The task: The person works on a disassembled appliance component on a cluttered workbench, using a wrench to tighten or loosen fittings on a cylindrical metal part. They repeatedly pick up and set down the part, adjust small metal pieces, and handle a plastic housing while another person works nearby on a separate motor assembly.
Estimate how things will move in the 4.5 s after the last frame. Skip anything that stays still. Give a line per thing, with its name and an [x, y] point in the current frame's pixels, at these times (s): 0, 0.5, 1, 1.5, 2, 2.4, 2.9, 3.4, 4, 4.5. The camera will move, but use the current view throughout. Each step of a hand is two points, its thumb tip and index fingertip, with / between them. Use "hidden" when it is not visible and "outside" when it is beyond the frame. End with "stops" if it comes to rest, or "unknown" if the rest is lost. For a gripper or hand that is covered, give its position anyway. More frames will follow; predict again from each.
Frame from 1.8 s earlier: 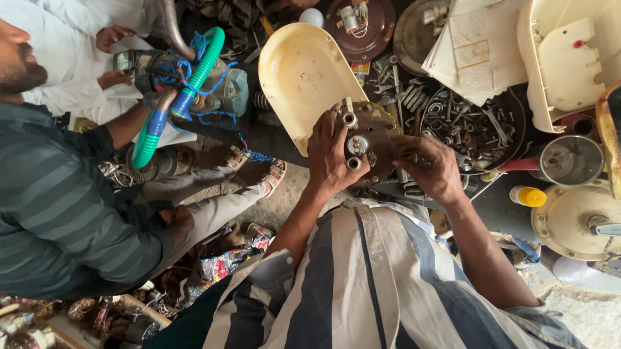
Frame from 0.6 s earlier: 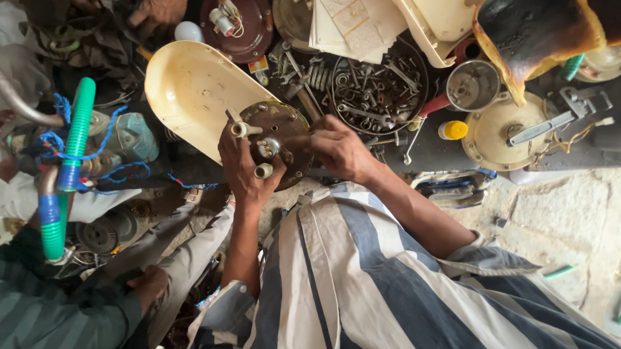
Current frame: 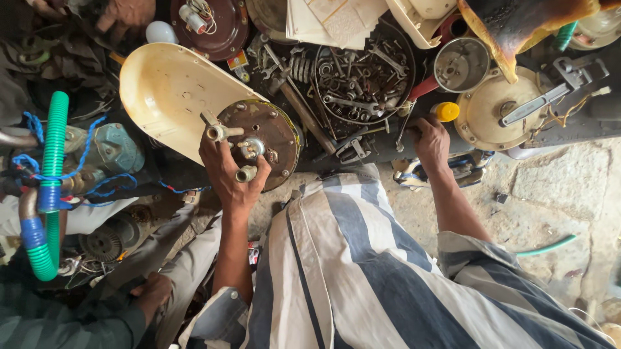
cylindrical metal tank with brown flange and pipe fittings: [256, 145] [257, 150] [270, 163] [279, 160] [278, 159] [278, 158] [282, 162] [288, 158] [273, 166] [273, 168]
long ring spanner: [351, 103] [353, 103] [358, 102] [337, 128] [327, 127] [324, 133] [326, 136] [318, 114] [355, 83] hidden
left hand: [259, 157]/[229, 128] [271, 169]/[237, 134] [256, 163]/[210, 114] [267, 126]/[274, 95] [282, 134]/[297, 89] [279, 134]/[295, 93] [287, 140]/[302, 91] [284, 135]/[284, 85] [268, 145]/[273, 102] [267, 145]/[268, 102]
right hand: [409, 132]/[410, 127] [371, 112]/[369, 99] [369, 111]/[367, 102] [359, 131]/[355, 124] [352, 130]/[344, 122] [341, 139]/[335, 128] [335, 142]/[326, 129] [323, 123]/[312, 114] [361, 102]/[362, 94] [398, 62]/[394, 49]

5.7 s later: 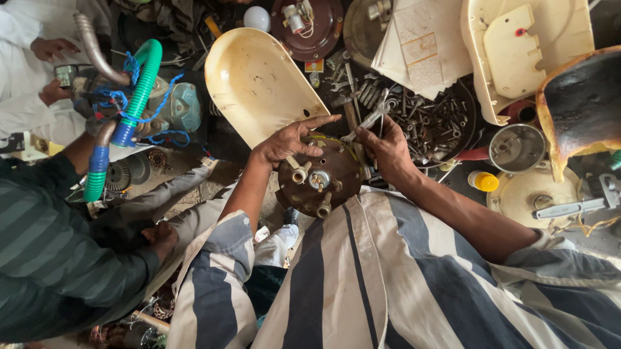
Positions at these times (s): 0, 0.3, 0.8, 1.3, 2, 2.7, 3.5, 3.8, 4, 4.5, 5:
cylindrical metal tank with brown flange and pipe fittings: [319, 177] [320, 177] [322, 175] [329, 172] [342, 166] [351, 158] [349, 149] [357, 153] [371, 154] [382, 151] [375, 163]
long ring spanner: [381, 126] [386, 120] [382, 119] [393, 107] [384, 142] [396, 135] [388, 123] [399, 122] [406, 122] [434, 132] [447, 117]
small silver open-end wrench: [374, 117] [376, 138] [374, 136] [376, 127] [378, 124] [389, 126] [390, 109] [390, 103] [389, 92] [395, 88] [380, 101]
left hand: [321, 157]/[337, 116] [321, 156]/[338, 116] [325, 157]/[340, 111] [343, 139]/[361, 102] [357, 124]/[374, 91] [399, 112]/[401, 113] [393, 118]/[394, 117] [391, 113]/[392, 111] [392, 105]/[386, 107] [393, 101]/[390, 102] [383, 108]/[382, 106]
right hand: [358, 130]/[364, 124] [364, 141]/[371, 136] [363, 141]/[368, 140] [384, 122]/[380, 119] [382, 144]/[377, 135] [397, 138]/[393, 128] [389, 126]/[388, 114] [399, 116]/[401, 109] [406, 122]/[407, 111] [428, 152]/[437, 141] [437, 122]/[441, 115]

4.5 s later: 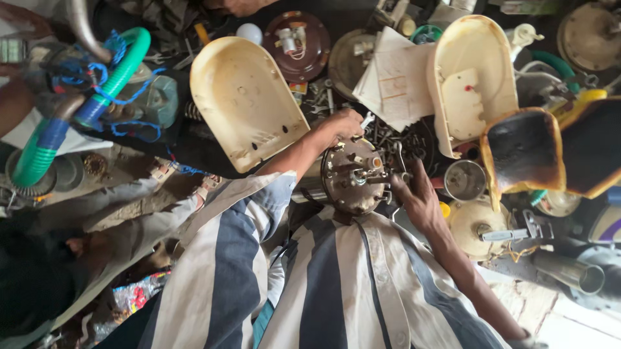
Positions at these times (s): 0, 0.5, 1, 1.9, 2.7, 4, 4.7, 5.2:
cylindrical metal tank with brown flange and pipe fittings: [349, 177] [342, 188] [343, 192] [342, 192] [341, 191] stops
long ring spanner: [401, 162] [408, 153] [416, 157] [406, 162] [393, 151] [371, 124] [375, 150] [377, 168]
small silver open-end wrench: [366, 122] [351, 132] [332, 156] [348, 139] [344, 153] [356, 138] stops
left hand: [363, 134]/[360, 134] [353, 139]/[353, 137] [344, 158]/[340, 158] [356, 144]/[359, 137] [351, 156]/[360, 146] [368, 143]/[365, 122] [366, 136]/[364, 112] [365, 135]/[366, 112]
right hand: [395, 178]/[402, 171] [400, 157]/[402, 151] [412, 165]/[418, 161] [409, 168]/[415, 166] [397, 149]/[395, 148] [364, 126]/[364, 114] [378, 147]/[380, 134] [397, 190]/[398, 187]

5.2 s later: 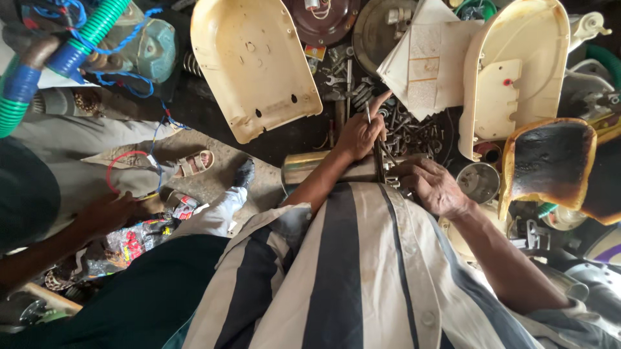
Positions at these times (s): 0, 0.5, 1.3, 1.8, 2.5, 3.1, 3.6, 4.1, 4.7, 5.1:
long ring spanner: [390, 157] [402, 112] [396, 166] [409, 121] [390, 107] [409, 116] [388, 102] [396, 166] [427, 157] [395, 106]
left hand: [382, 116]/[389, 90] [378, 121]/[385, 96] [379, 116]/[382, 86] [377, 117]/[384, 95] [377, 111]/[389, 113] [377, 116]/[377, 127] [374, 118]/[383, 124] [378, 116]/[381, 130] [374, 112]/[380, 122] [371, 114]/[378, 125]
right hand: [406, 183]/[409, 182] [406, 108]/[404, 102] [406, 195]/[406, 190] [416, 109]/[417, 105] [388, 107]/[390, 97] [411, 110]/[411, 105] [387, 97]/[390, 92] [406, 175]/[409, 172] [429, 158]/[426, 160] [399, 104]/[394, 102]

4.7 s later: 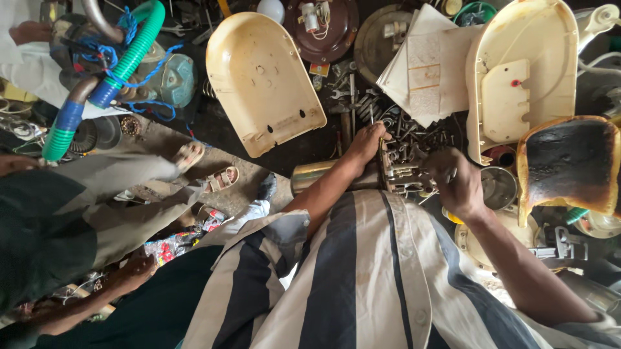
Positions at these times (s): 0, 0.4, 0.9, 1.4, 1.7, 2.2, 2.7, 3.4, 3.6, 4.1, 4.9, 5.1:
long ring spanner: [432, 163] [401, 115] [398, 170] hidden hidden hidden hidden hidden hidden hidden hidden hidden
small silver open-end wrench: [372, 116] [371, 117] [368, 121] [355, 128] [338, 143] [341, 149] [338, 150] [339, 150] [339, 150] [338, 150] [339, 146] [342, 145]
left hand: [383, 122]/[391, 131] [381, 123]/[389, 134] [381, 129]/[387, 138] [365, 123]/[374, 119] [346, 134]/[357, 127] [351, 143]/[361, 132] [351, 144]/[361, 131] [350, 146]/[360, 133] [349, 142]/[360, 131] [350, 145]/[360, 133] [351, 138]/[364, 129] [353, 137]/[363, 127]
right hand: [433, 164]/[431, 166] [404, 113]/[400, 111] [402, 188]/[392, 172] [439, 149]/[428, 138] [386, 154]/[391, 149] [384, 151]/[384, 142] [392, 148]/[392, 149] [388, 150]/[391, 148] [388, 143]/[388, 140] [388, 145]/[390, 142] [386, 147]/[394, 147] [386, 137]/[386, 135]

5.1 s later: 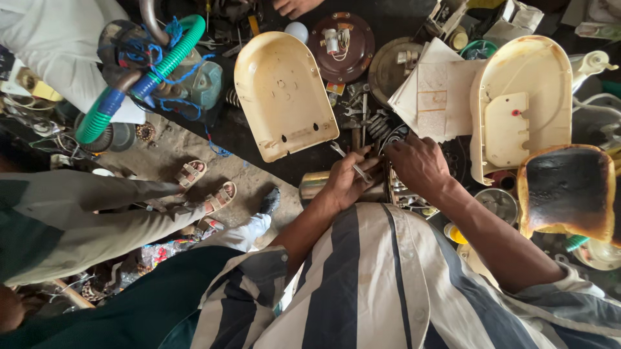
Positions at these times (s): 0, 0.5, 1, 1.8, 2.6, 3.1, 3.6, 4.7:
small silver open-end wrench: [350, 162] [351, 158] [351, 156] [354, 152] [351, 155] [355, 152] [356, 148] [353, 155]
left hand: [361, 155]/[371, 147] [361, 152]/[370, 144] [361, 150]/[371, 140] [363, 143]/[374, 137] [361, 149]/[371, 139] [362, 145]/[372, 138] [366, 142]/[373, 135] [361, 145]/[372, 140]
right hand: [394, 157]/[394, 155] [399, 154]/[399, 150] [400, 157]/[400, 159] [397, 158]/[400, 148] [401, 156]/[400, 155] [402, 153]/[407, 150] [406, 149]/[408, 150] [402, 152]/[403, 145]

